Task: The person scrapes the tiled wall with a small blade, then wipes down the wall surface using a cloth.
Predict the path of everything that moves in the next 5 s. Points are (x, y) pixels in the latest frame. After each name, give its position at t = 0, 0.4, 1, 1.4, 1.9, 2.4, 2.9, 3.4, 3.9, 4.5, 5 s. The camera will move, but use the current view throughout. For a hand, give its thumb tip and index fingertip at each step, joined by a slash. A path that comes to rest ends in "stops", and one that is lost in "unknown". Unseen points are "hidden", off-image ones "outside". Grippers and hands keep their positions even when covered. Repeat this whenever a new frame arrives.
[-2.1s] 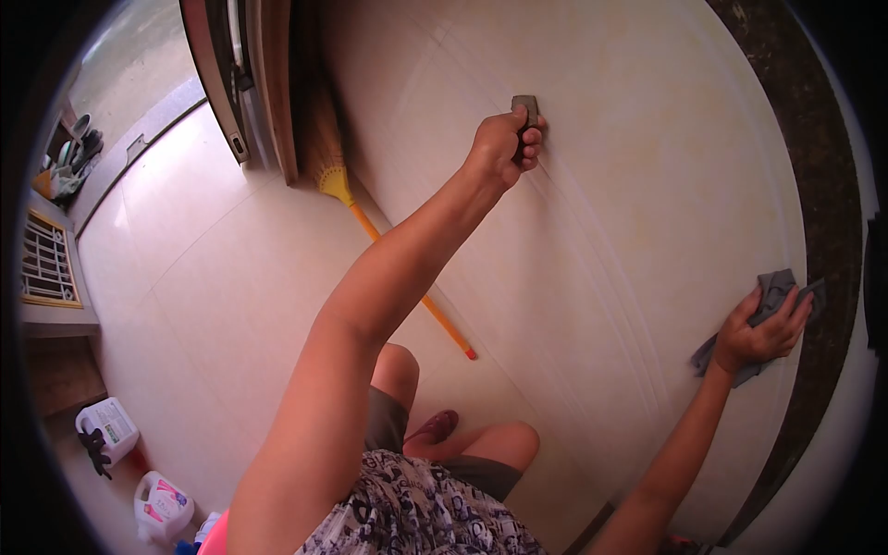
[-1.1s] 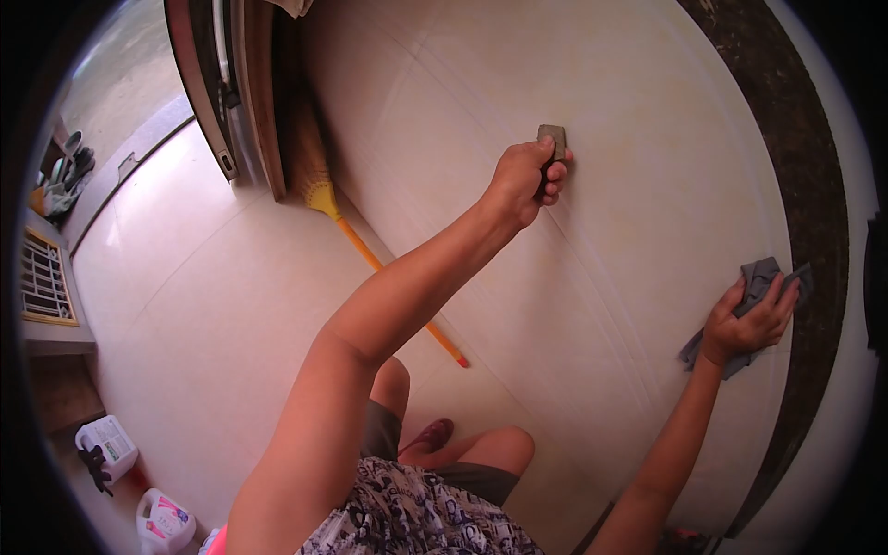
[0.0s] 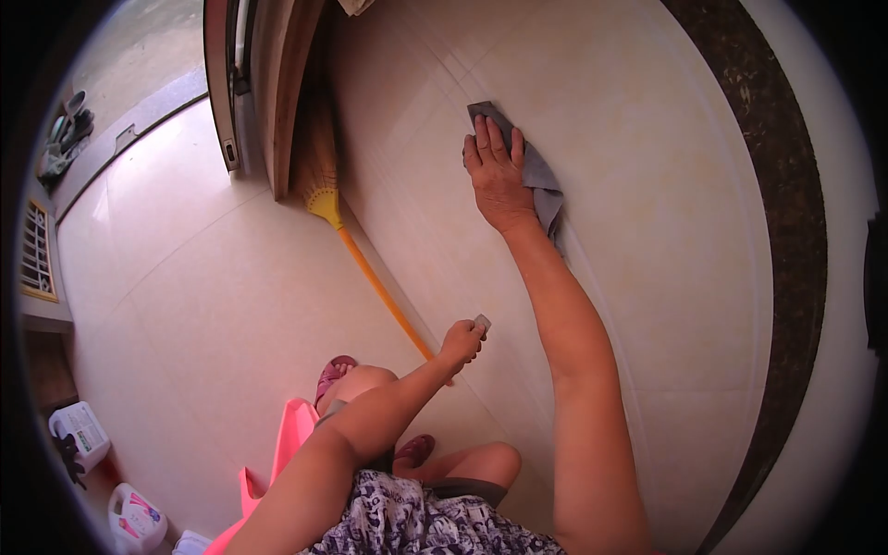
small metal scraper blade: (480, 325) (464, 310) (475, 322) (462, 302) (468, 311) (461, 301) (461, 311) (476, 322) (464, 309) (473, 322) (479, 326)
gray cleaning cloth: (522, 166) (550, 289) (617, 146) (506, 116) (551, 160) (529, 130) (667, 383) (732, 346) (696, 185) (718, 418) (775, 287)
left hand: (482, 324)/(482, 339) (466, 309)/(470, 324) (478, 322)/(481, 338) (465, 301)/(470, 316) (470, 310)/(474, 326) (463, 300)/(467, 315) (463, 310)/(465, 323) (477, 321)/(478, 335) (466, 308)/(468, 322) (473, 321)/(474, 335) (480, 325)/(481, 339)
right hand: (484, 167)/(478, 139) (521, 289)/(511, 264) (581, 152)/(580, 103) (470, 118)/(458, 96) (519, 160)/(513, 130) (494, 138)/(485, 105) (645, 383)/(671, 367) (720, 315)/(757, 312) (653, 174)/(683, 133) (734, 403)/(755, 417) (759, 239)/(804, 236)

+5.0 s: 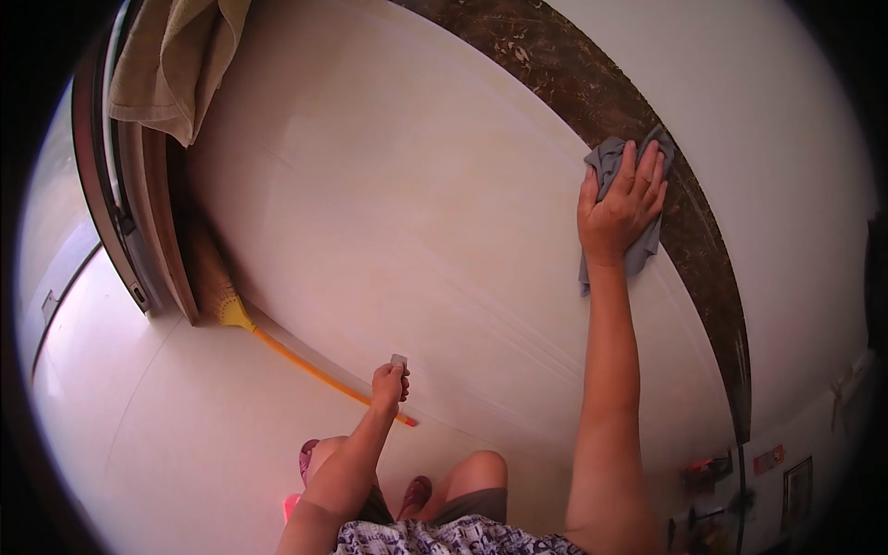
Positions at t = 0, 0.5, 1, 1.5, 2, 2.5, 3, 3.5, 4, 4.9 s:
small metal scraper blade: (398, 364) (388, 357) (378, 351) (362, 348) (364, 350) (347, 346) (376, 353) (390, 395) (400, 443) (398, 408)
gray cleaning cloth: (626, 201) (456, 60) (372, 143) (475, 347) (394, 238) (357, 279) (520, 404) (531, 478) (519, 486) (567, 351)
right hand: (590, 170)/(632, 142) (399, 67)/(402, 26) (335, 159)/(317, 139) (455, 355)/(435, 344) (372, 249)/(349, 225) (344, 295)/(325, 286) (504, 415)/(490, 406) (543, 459)/(551, 448) (531, 465)/(539, 455) (553, 346)/(567, 335)

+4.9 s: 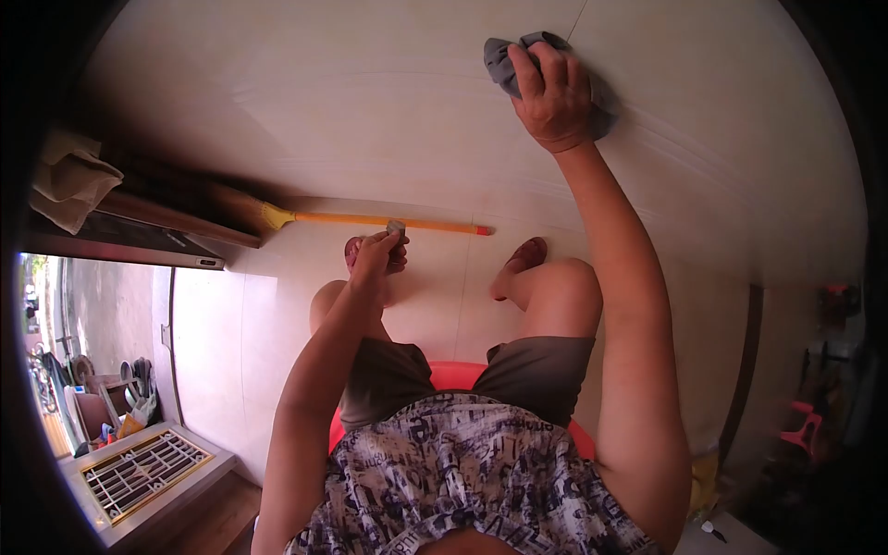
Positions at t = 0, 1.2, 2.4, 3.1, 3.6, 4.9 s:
small metal scraper blade: (395, 229) (400, 208) (368, 201) (366, 196) (374, 201) (388, 213)
gray cleaning cloth: (544, 76) (528, 186) (418, 135) (624, 229) (549, 175) (560, 178)
left hand: (394, 232)/(403, 241) (401, 209)/(410, 221) (374, 203)/(387, 209) (368, 196)/(382, 200) (376, 202)/(387, 208) (390, 211)/(399, 220)
right hand: (523, 78)/(512, 50) (512, 208)/(504, 197) (403, 146)/(387, 142) (617, 222)/(609, 205) (574, 150)/(597, 161) (579, 138)/(595, 143)

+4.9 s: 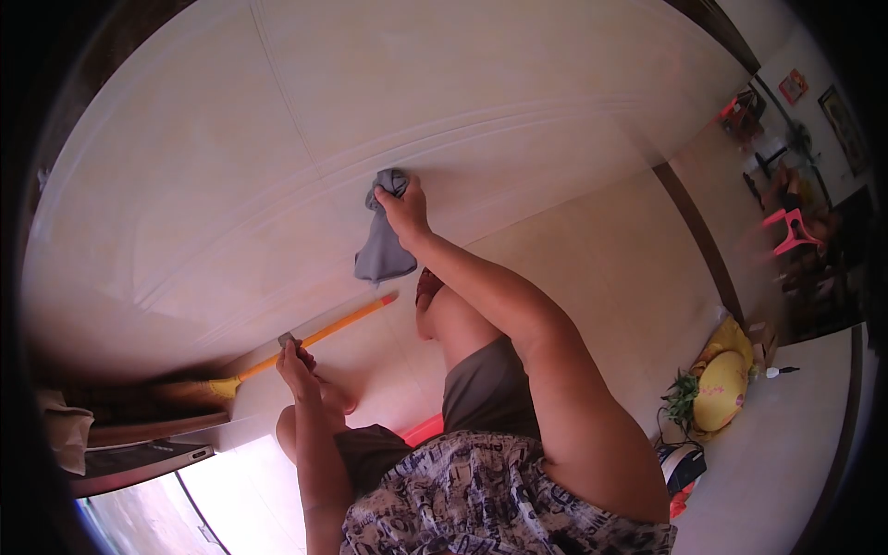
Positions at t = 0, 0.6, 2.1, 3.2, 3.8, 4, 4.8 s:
small metal scraper blade: (287, 341) (295, 340) (307, 341) (324, 332) (321, 339) (321, 335) (323, 343)
gray cleaning cloth: (386, 230) (512, 160) (513, 154) (463, 173) (549, 140) (546, 142) (442, 180)
left hand: (287, 339)/(299, 342) (296, 339)/(306, 344) (309, 340)/(317, 348) (325, 332)/(332, 341) (323, 339)/(329, 349) (323, 336)/(330, 346) (325, 344)/(333, 353)
right hand: (378, 189)/(396, 182) (536, 125)/(546, 136) (533, 112)/(538, 120) (471, 131)/(480, 138) (580, 104)/(579, 112) (573, 106)/(575, 109) (446, 136)/(461, 143)

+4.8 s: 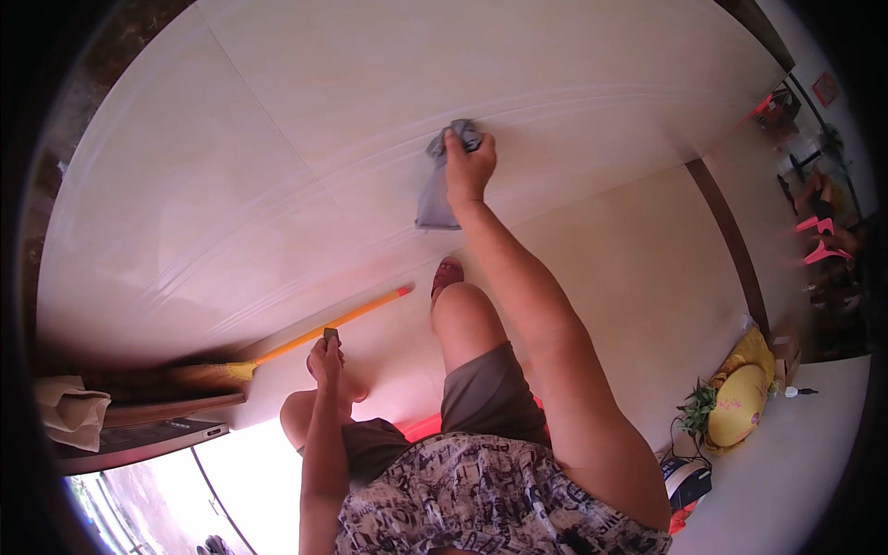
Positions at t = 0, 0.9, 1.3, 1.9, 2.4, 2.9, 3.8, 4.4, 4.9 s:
small metal scraper blade: (330, 336) (346, 328) (344, 325) (346, 328) (344, 326) (346, 330) (358, 323) (349, 332) (359, 327)
gray cleaning cloth: (445, 178) (528, 153) (532, 154) (369, 208) (450, 213) (598, 128) (487, 158) (499, 159) (541, 148)
left hand: (332, 337)/(339, 346) (348, 329)/(352, 341) (344, 328)/(349, 337) (347, 331)/(351, 339) (346, 329)/(350, 338) (348, 332)/(351, 342) (360, 328)/(359, 339) (351, 336)/(351, 345) (361, 331)/(357, 341)
right hand: (448, 131)/(465, 138) (548, 104)/(552, 104) (549, 103)/(553, 103) (367, 160)/(383, 164) (469, 155)/(465, 159) (626, 95)/(626, 97) (503, 113)/(519, 119) (514, 110)/(525, 116) (554, 104)/(563, 103)

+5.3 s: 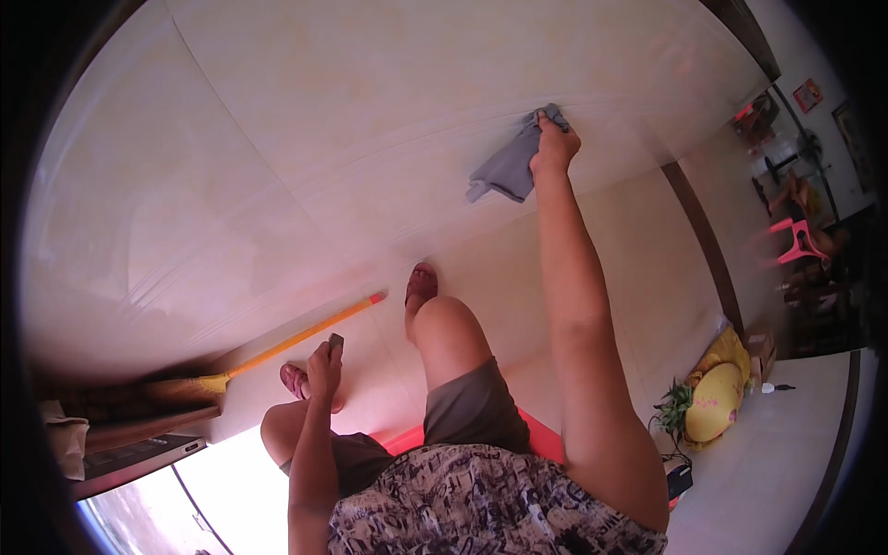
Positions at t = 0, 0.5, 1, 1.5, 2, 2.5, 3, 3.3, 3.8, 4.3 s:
small metal scraper blade: (336, 341) (335, 341) (334, 341) (336, 340) (335, 338) (330, 336) stops
gray cleaning cloth: (516, 158) (516, 159) (512, 162) (516, 156) (460, 181) (411, 146) (275, 230) (231, 144) (340, 183) (212, 76)
left hand: (338, 347)/(334, 357) (338, 346)/(334, 357) (336, 345)/(333, 354) (337, 344)/(334, 354) (337, 343)/(333, 351) (332, 340)/(328, 347) stops
right hand: (539, 112)/(545, 113) (536, 112)/(541, 110) (531, 113)/(537, 111) (543, 114)/(547, 115) (463, 129)/(479, 136) (412, 107)/(438, 110) (253, 233)/(236, 220) (205, 105)/(213, 77) (330, 186)/(307, 179) (195, 78)/(169, 47)

